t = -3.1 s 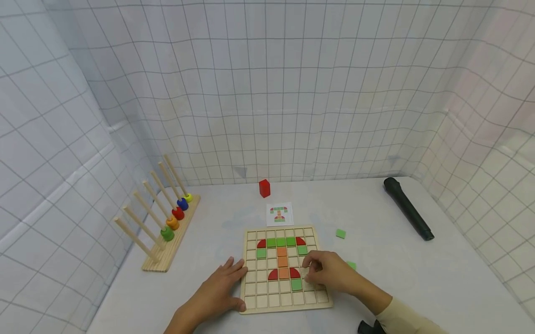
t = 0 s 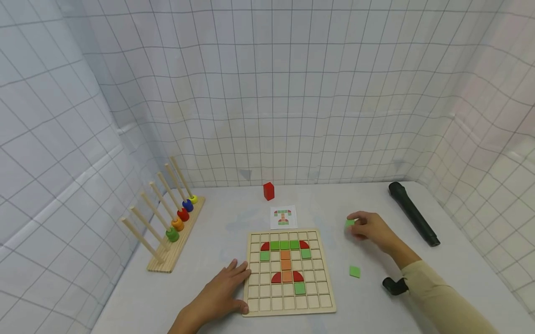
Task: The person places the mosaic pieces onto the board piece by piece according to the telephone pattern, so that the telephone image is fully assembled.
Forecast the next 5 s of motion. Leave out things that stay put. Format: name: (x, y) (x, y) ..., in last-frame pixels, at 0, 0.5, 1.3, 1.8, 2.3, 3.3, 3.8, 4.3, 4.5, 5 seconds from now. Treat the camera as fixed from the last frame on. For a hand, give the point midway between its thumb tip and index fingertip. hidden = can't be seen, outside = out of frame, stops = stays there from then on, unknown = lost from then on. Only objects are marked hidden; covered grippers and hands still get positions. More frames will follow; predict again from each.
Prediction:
green square mosaic tile: (350, 223) (341, 219) (312, 233) (298, 251) (288, 274) (287, 288) stops
right hand: (339, 224) (331, 219) (304, 233) (289, 252) (280, 275) (283, 289) (282, 289) (281, 291) stops

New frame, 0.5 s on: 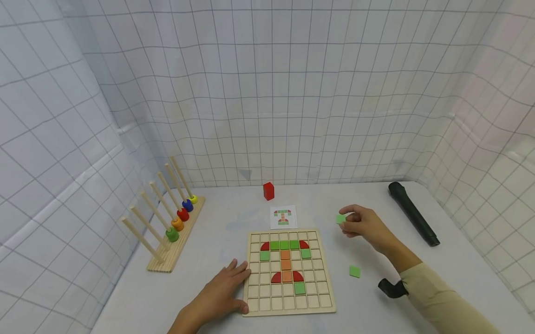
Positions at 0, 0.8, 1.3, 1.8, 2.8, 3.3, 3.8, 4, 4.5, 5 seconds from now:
green square mosaic tile: (341, 219) (312, 233) (298, 251) (288, 274) (287, 288) stops
right hand: (331, 219) (304, 233) (289, 252) (280, 275) (282, 289) (282, 289) (281, 291) (280, 295) (280, 293) (322, 257)

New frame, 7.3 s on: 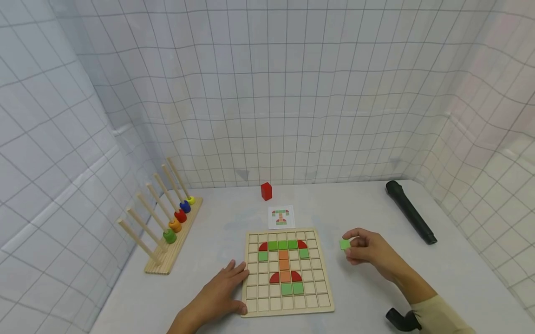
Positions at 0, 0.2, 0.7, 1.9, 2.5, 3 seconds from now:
green square mosaic tile: (345, 244) (341, 242) (309, 247) (276, 284) (275, 289) (275, 289)
right hand: (335, 245) (332, 243) (301, 247) (267, 286) stops

